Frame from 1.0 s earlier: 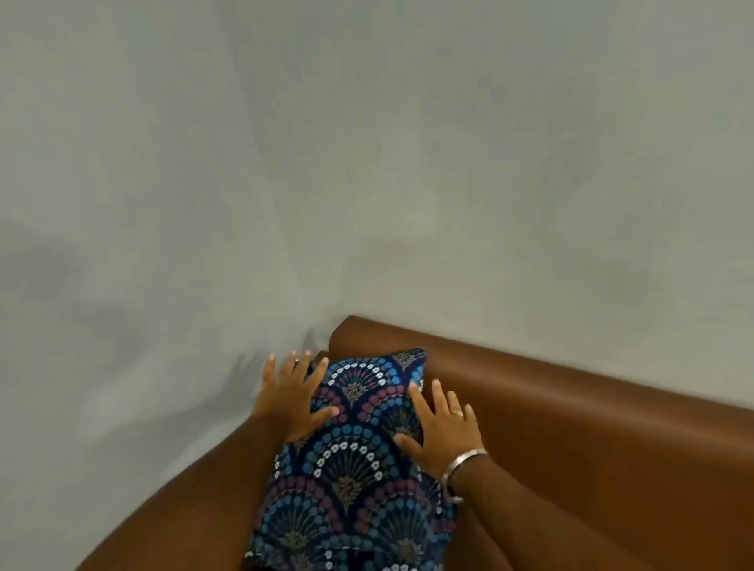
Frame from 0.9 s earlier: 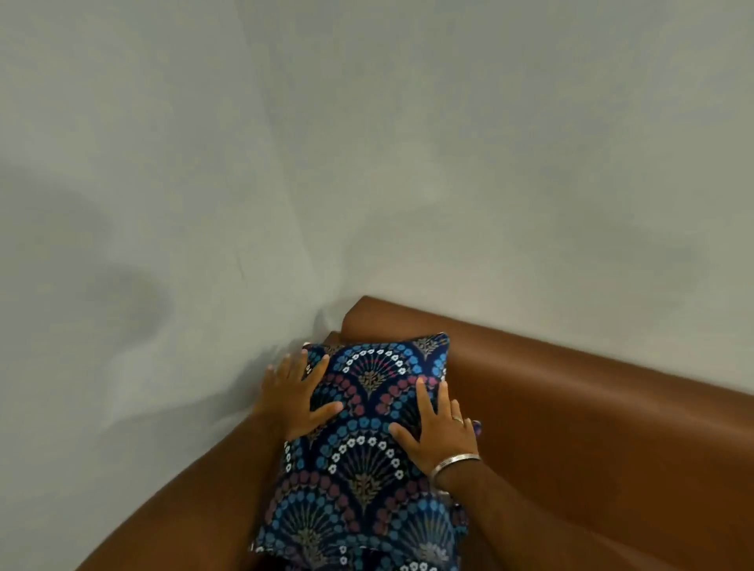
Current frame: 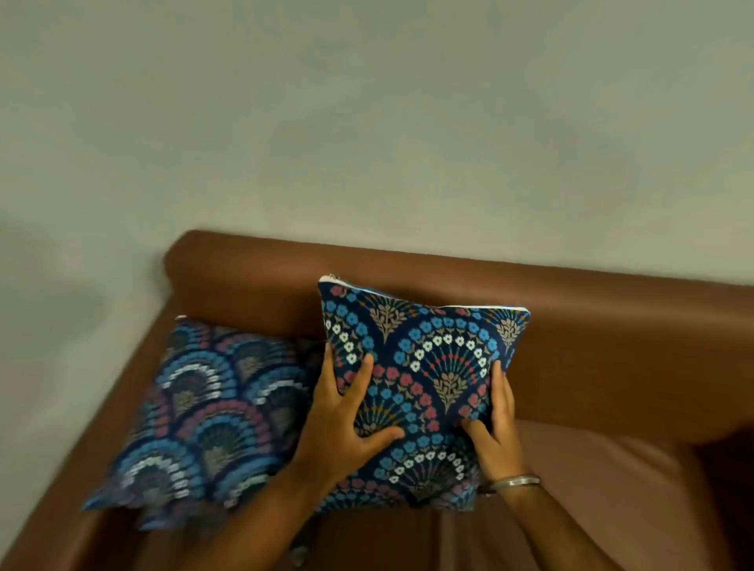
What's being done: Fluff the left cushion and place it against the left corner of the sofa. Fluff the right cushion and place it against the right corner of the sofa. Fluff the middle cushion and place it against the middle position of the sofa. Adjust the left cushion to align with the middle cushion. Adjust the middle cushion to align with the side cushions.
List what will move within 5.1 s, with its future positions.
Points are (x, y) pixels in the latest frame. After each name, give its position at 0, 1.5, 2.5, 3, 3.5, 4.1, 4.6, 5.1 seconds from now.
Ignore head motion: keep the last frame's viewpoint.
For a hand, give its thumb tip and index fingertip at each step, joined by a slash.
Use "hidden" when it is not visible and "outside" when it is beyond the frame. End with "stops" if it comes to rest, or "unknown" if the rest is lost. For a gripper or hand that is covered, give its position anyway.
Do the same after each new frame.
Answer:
blue fan-patterned cushion: (418, 394) hidden (665, 454) (665, 454) (665, 454) (665, 454) (665, 454) (712, 452)
blue fan-patterned cushion: (214, 418) (230, 421) (479, 408) (500, 418) stops
blue fan-patterned cushion: hidden hidden (271, 435) (264, 448) (279, 393) (302, 389) (254, 399) (254, 399)
left hand: (407, 432)/(368, 352) (211, 398)/(207, 351) (451, 420)/(424, 368) (253, 386)/(242, 365) (179, 361)/(184, 355) (167, 333)/(171, 328) (280, 431)/(266, 418) (692, 454)/(637, 414)
right hand: (464, 412)/(495, 358) (226, 418)/(263, 380) (500, 440)/(550, 399) (295, 436)/(326, 420) (259, 394)/(300, 382) (253, 407)/(278, 394) (391, 488)/(426, 450) outside

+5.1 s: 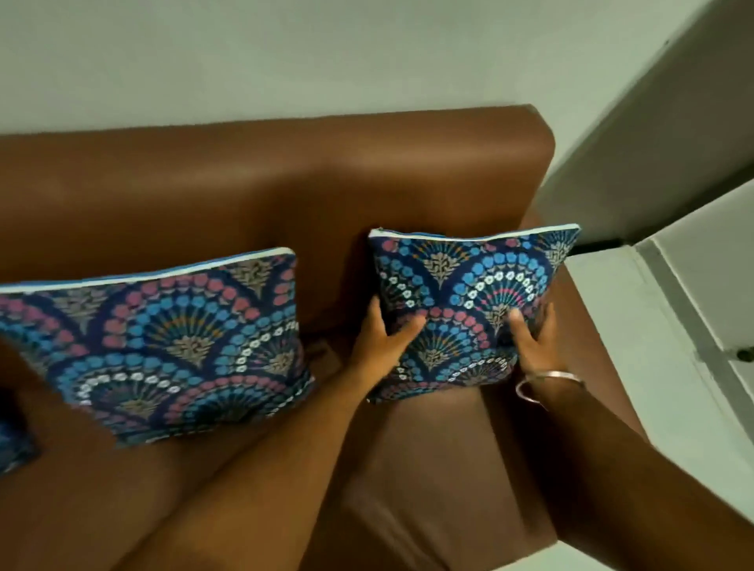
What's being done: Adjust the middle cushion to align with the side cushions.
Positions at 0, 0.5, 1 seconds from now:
blue fan-patterned cushion: (462, 308) (472, 297) (452, 304)
left hand: (427, 321)/(389, 294) (441, 295)/(404, 277) (166, 427)/(168, 445)
right hand: (499, 316)/(529, 297) (507, 294)/(543, 286) (279, 417)/(327, 370)

